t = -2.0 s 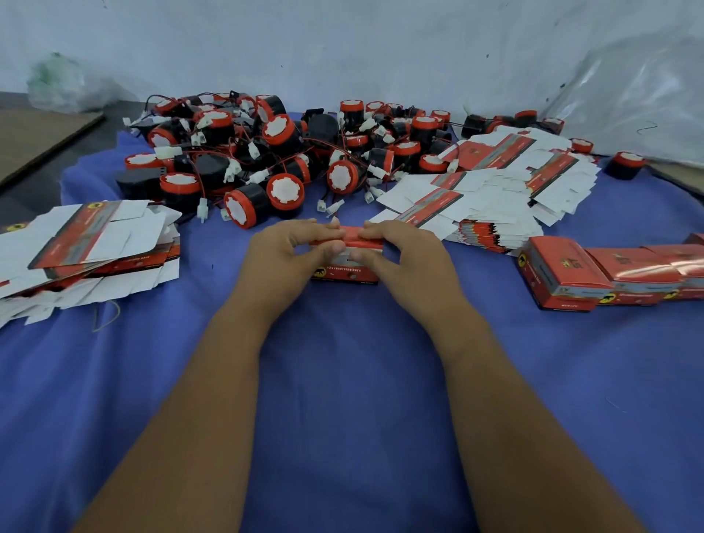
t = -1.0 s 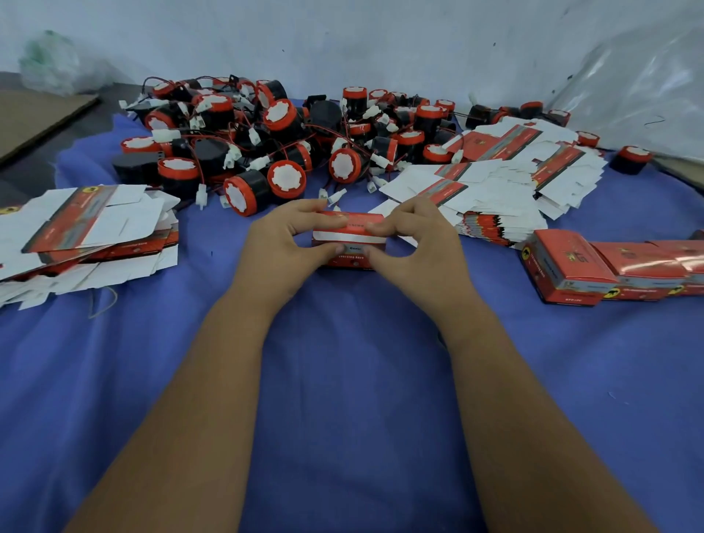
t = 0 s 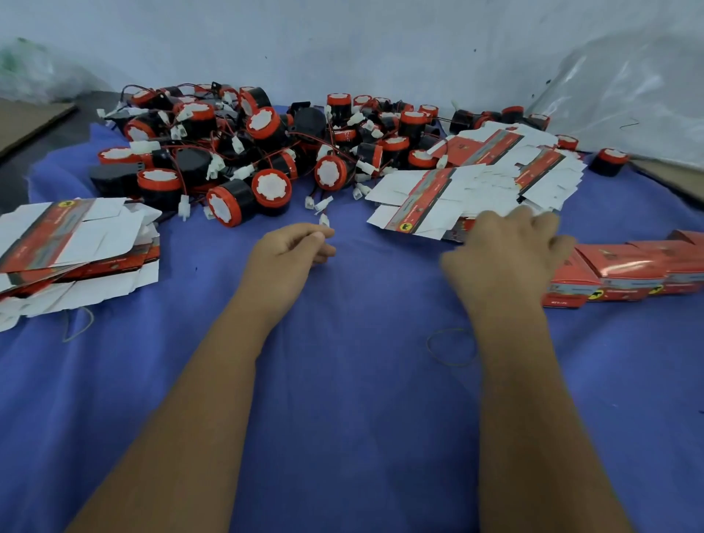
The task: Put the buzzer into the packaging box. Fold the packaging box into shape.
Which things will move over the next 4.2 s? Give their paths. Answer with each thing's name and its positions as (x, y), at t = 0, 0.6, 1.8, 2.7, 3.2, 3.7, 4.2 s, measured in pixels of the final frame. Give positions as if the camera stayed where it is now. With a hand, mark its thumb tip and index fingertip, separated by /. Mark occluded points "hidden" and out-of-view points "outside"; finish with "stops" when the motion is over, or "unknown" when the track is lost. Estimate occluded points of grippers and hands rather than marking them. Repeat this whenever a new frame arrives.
red packaging box: (430, 272) (554, 288) stops
red packaging box: (418, 201) (413, 191) (353, 231) (346, 234) (338, 232) (336, 242) (347, 243)
left hand: (314, 231)/(334, 228) (313, 242)/(336, 236) (366, 278)/(334, 178) (295, 184)/(335, 160) (307, 213)/(301, 162) (315, 218)/(330, 178) (337, 227)/(342, 166)
right hand: (471, 257)/(483, 248) (411, 246)/(401, 227) (401, 205)/(377, 212) (351, 202)/(353, 198) (374, 185)/(340, 178) (350, 225)/(342, 188) (355, 235)/(353, 215)

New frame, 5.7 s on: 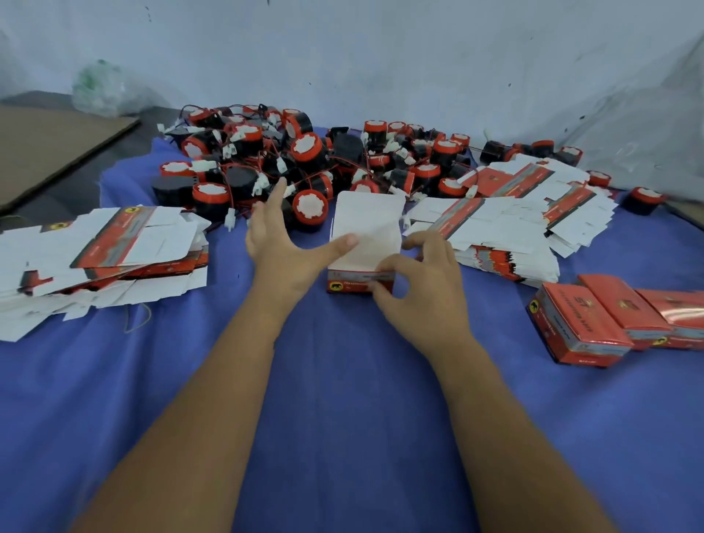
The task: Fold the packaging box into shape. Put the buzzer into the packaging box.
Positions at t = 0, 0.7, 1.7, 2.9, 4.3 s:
red packaging box: (363, 258) (383, 251) (368, 251) (367, 244) (366, 256)
red and black buzzer: hidden (290, 223) (411, 221) (427, 238) (358, 253)
left hand: (349, 229)/(287, 182) (305, 232)/(291, 208) (372, 239)/(368, 233) (393, 264)/(352, 227) (338, 243)/(352, 213)
right hand: (374, 282)/(380, 272) (393, 265)/(403, 263) (385, 240)/(423, 208) (410, 215)/(431, 208) (390, 243)/(386, 246)

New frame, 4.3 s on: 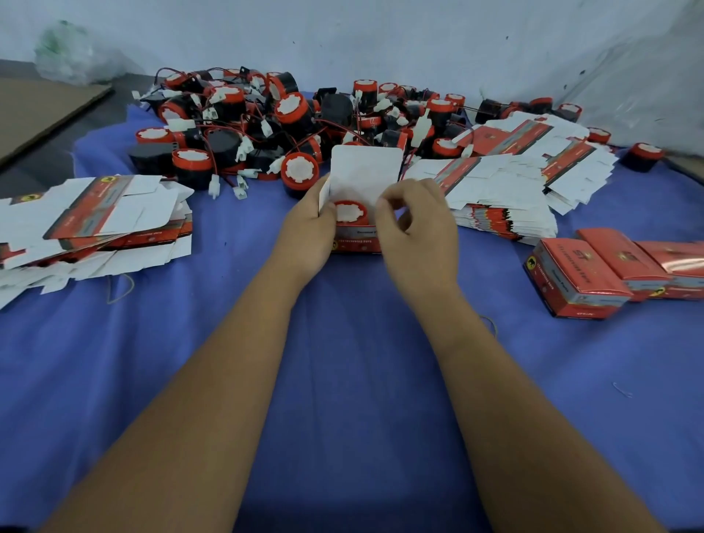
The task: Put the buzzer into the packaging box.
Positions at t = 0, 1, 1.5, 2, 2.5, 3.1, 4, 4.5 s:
left hand: (329, 206)/(342, 174) (352, 205)/(350, 182) (356, 209)/(353, 185) (377, 194)/(356, 189) (356, 191)/(360, 191) (344, 213)/(353, 193) (358, 226)/(348, 186) (352, 208)/(353, 194)
right hand: (382, 201)/(379, 204) (372, 204)/(370, 178) (381, 210)/(371, 206) (378, 220)/(379, 235) (391, 201)/(378, 182) (378, 212)/(386, 173) (377, 224)/(370, 198) (382, 210)/(379, 198)

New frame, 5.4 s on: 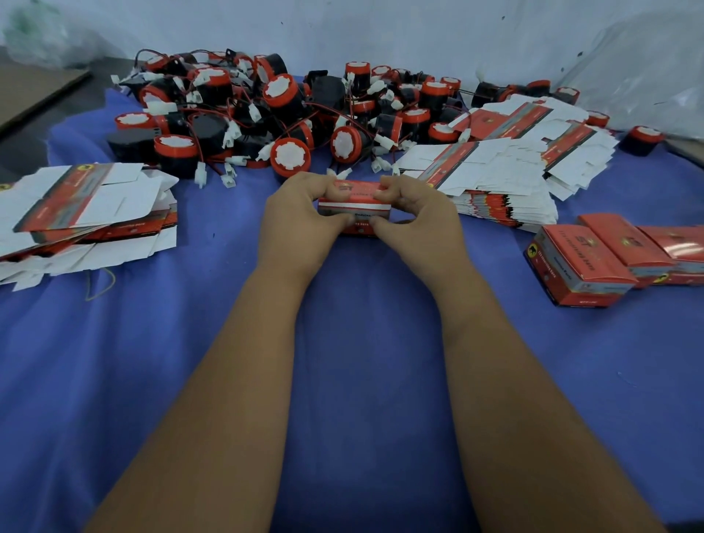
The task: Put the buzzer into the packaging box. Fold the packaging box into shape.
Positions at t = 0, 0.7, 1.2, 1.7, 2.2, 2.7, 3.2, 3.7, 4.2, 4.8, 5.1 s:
red packaging box: (355, 208) (357, 208) (393, 232) (467, 250) (542, 268) stops
red packaging box: (445, 164) (445, 164) (445, 164) (445, 164) (445, 164) (445, 156) (318, 167) (300, 181) (304, 164) (383, 182) (385, 176)
left hand: (348, 216)/(350, 199) (324, 184)/(337, 172) (346, 218)/(374, 218) (346, 221)/(371, 220) (256, 196)/(267, 173) (287, 190)/(305, 178) (319, 180)/(330, 174) (280, 193)/(281, 170) (225, 142)/(253, 118) (393, 246)/(361, 140) (369, 191)/(353, 132)
right hand: (375, 219)/(370, 198) (379, 194)/(381, 206) (372, 215)/(402, 206) (520, 228)/(518, 216) (299, 202)/(307, 141) (422, 203)/(445, 168) (337, 223)/(329, 195) (354, 218)/(343, 191) (348, 204)/(334, 190) (433, 176)/(417, 188) (439, 184)/(433, 194)

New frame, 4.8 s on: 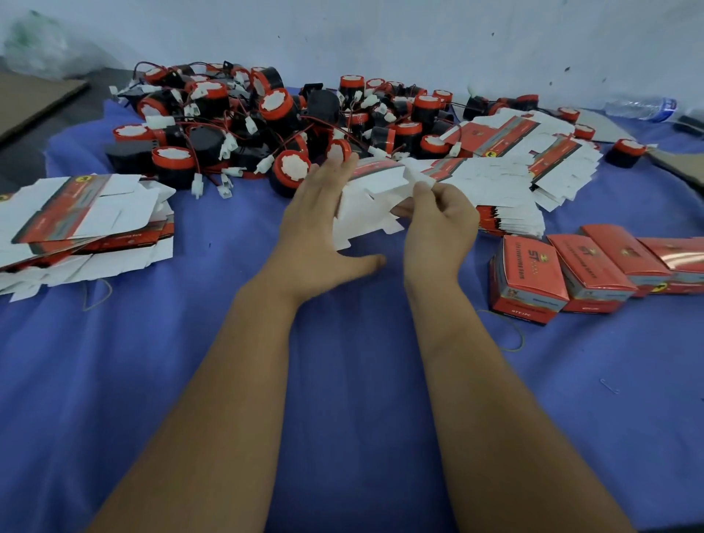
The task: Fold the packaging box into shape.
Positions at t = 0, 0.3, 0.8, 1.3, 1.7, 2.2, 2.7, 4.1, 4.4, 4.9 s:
red packaging box: (374, 196) (376, 191) (352, 197) (354, 201) (354, 213) (353, 212) (344, 216) (350, 216) (352, 222) (348, 212)
left hand: (385, 257)/(353, 155) (361, 204)/(346, 147) (352, 172)/(343, 141) (336, 164)/(325, 155) (325, 189)/(334, 156) (325, 196)/(328, 153) (316, 179)/(330, 167) (325, 196)/(338, 167) (324, 200)/(340, 181) (324, 199)/(323, 162)
right hand: (423, 189)/(407, 201) (428, 197)/(423, 206) (392, 164)/(397, 148) (362, 179)/(378, 160) (349, 197)/(363, 166) (347, 204)/(361, 166) (341, 197)/(355, 178) (354, 201)/(353, 167) (360, 206)/(353, 189) (380, 180)/(356, 181)

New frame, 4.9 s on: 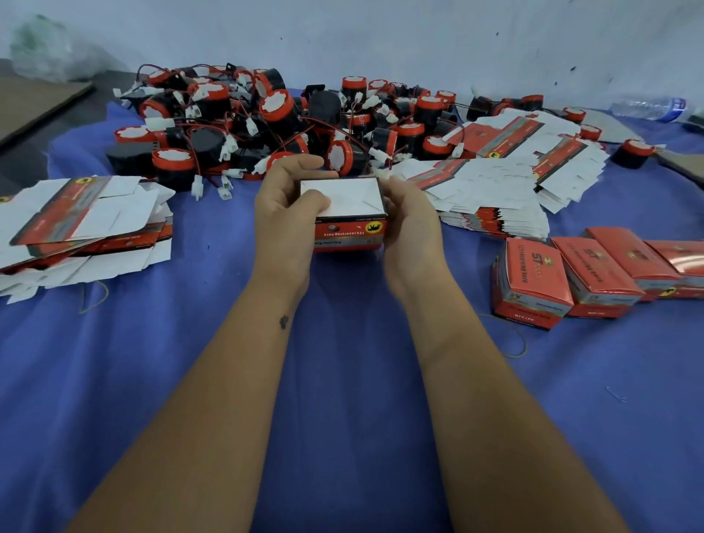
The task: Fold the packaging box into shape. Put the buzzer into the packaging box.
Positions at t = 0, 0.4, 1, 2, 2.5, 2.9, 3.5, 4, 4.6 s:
red packaging box: (347, 214) (347, 197) (255, 156) (245, 161) (281, 157) (286, 165) (332, 185) (329, 184) (349, 219)
red and black buzzer: (345, 156) (345, 156) (345, 156) (323, 198) (359, 225) (378, 212) (365, 177) (330, 191) (335, 212)
left hand: (323, 201)/(322, 163) (303, 168)/(335, 161) (268, 176)/(249, 177) (255, 175)/(239, 186) (277, 171)/(266, 182) (296, 181)/(262, 183) (352, 219)/(337, 183) (351, 213)/(325, 169) (338, 205)/(339, 178)
right hand: (380, 182)/(355, 182) (381, 180)/(363, 160) (401, 188)/(405, 168) (330, 252)/(323, 253) (371, 224)/(376, 201) (367, 203)/(384, 200) (368, 175)/(390, 155) (348, 185)/(361, 189) (357, 200)/(352, 186)

